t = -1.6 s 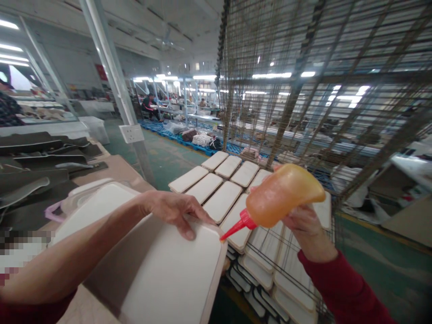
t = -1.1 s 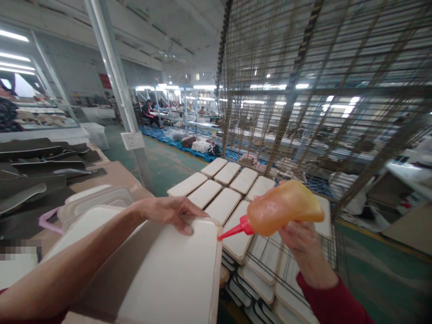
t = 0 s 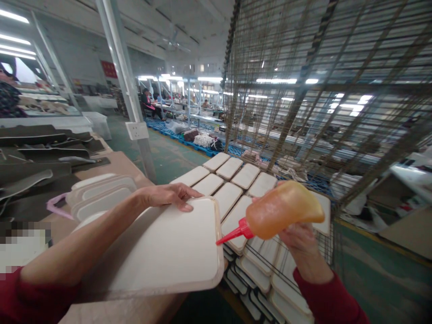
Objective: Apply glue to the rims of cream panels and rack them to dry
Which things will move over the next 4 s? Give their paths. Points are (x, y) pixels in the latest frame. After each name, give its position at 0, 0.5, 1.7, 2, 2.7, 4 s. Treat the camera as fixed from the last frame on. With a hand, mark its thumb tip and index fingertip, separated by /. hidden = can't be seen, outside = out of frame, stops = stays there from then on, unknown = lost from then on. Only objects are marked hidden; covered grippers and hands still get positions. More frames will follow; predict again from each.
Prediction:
amber glue bottle with red nozzle: (278, 211) (275, 212) (263, 193) (257, 191) (250, 195) (260, 214)
cream rounded rectangular panel: (152, 250) (154, 242) (178, 233) (175, 234) (169, 243) (179, 226)
left hand: (194, 212)/(212, 207) (190, 205)/(207, 198) (184, 191)/(190, 181) (182, 190)/(187, 181) (181, 188)/(186, 182) (181, 174)/(186, 170)
right hand: (282, 221)/(279, 187) (279, 222)/(274, 186) (262, 197)/(275, 182) (256, 196)/(266, 181) (250, 202)/(259, 181) (261, 224)/(266, 190)

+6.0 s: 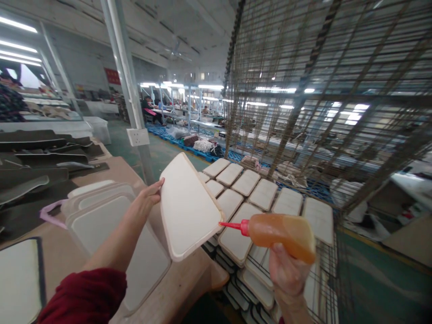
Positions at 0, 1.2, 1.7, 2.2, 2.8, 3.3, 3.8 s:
amber glue bottle with red nozzle: (278, 234) (257, 234) (241, 232) (238, 226) (227, 237) (292, 210) (289, 205)
cream rounded rectangular panel: hidden hidden (195, 193) (205, 209) (194, 220) (177, 226) (173, 237)
right hand: (274, 239)/(291, 223) (255, 239)/(270, 224) (253, 231)/(245, 225) (246, 228)/(239, 225) (236, 239)/(230, 232) (297, 214)/(296, 203) (291, 213)/(292, 191)

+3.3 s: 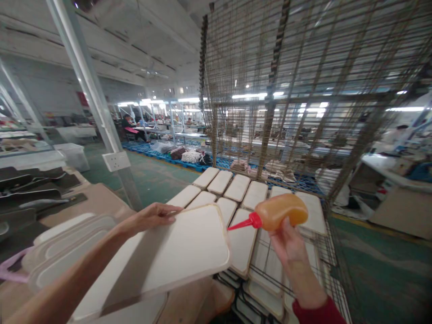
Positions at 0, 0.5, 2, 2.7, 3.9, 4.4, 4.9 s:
amber glue bottle with red nozzle: (278, 212) (274, 209) (277, 228) (278, 228) (266, 224) (261, 226) (256, 228)
cream rounded rectangular panel: (165, 255) (160, 269) (157, 264) (163, 259) (174, 266) stops
left hand: (177, 221)/(183, 211) (172, 232)/(185, 220) (165, 228)/(179, 220) (166, 227)/(176, 216) (172, 231)/(177, 219) (173, 229)/(178, 218) (176, 224)/(180, 214)
right hand: (283, 216)/(282, 205) (276, 217)/(275, 193) (281, 240)/(275, 207) (274, 235)/(285, 220) (262, 230)/(276, 214) (258, 233)/(267, 216) (254, 235)/(260, 218)

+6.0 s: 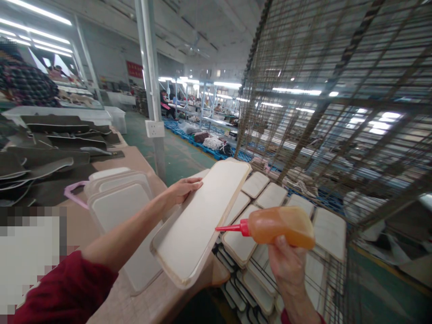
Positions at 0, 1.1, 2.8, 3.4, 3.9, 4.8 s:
amber glue bottle with red nozzle: (278, 227) (269, 231) (242, 235) (281, 194) (274, 184) (265, 191)
cream rounded rectangular panel: (203, 218) (203, 205) (208, 210) (205, 198) (204, 210) (206, 217)
left hand: (206, 185)/(209, 179) (203, 180)/(204, 174) (207, 186)/(202, 177) (199, 181)/(198, 171) (206, 184)/(205, 174) (210, 190)/(212, 179)
right hand: (277, 233)/(289, 217) (269, 237)/(271, 226) (244, 237)/(260, 219) (281, 197)/(290, 189) (273, 188)/(290, 180) (261, 196)/(278, 188)

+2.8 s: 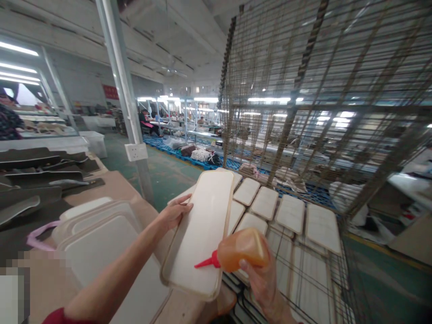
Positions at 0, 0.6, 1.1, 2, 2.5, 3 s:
amber glue bottle with red nozzle: (240, 251) (270, 203) (262, 192) (255, 200) (256, 207) (261, 210)
cream rounded rectangular panel: (203, 229) (198, 216) (198, 230) (200, 238) (198, 237) (204, 241)
left hand: (198, 204)/(192, 194) (189, 200)/(187, 188) (196, 202)/(195, 191) (201, 209)/(202, 196) (198, 210)/(200, 198) (204, 214)/(206, 203)
right hand: (242, 254)/(256, 231) (270, 206)/(277, 196) (262, 197)/(276, 185) (252, 206)/(267, 195) (251, 214)/(268, 203) (256, 217)/(276, 208)

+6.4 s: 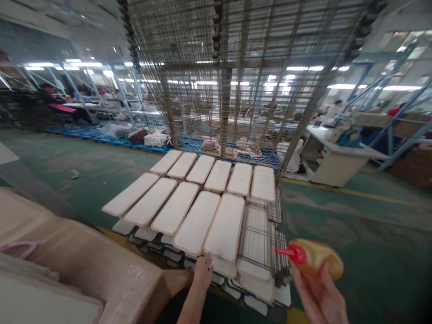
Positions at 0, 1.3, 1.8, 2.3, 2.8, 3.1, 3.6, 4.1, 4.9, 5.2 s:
amber glue bottle with red nozzle: (313, 259) hidden hidden hidden (214, 195) (217, 215) (212, 240) (209, 247) (224, 228) (225, 221)
cream rounded rectangular panel: (41, 304) (112, 287) (106, 288) (111, 277) (121, 271) (126, 269) (128, 270) (128, 272) (119, 274) (122, 272)
left hand: (208, 256)/(210, 255) outside outside outside (98, 289)/(141, 254) outside/(155, 289) outside outside outside/(144, 295) (68, 320)/(141, 270)

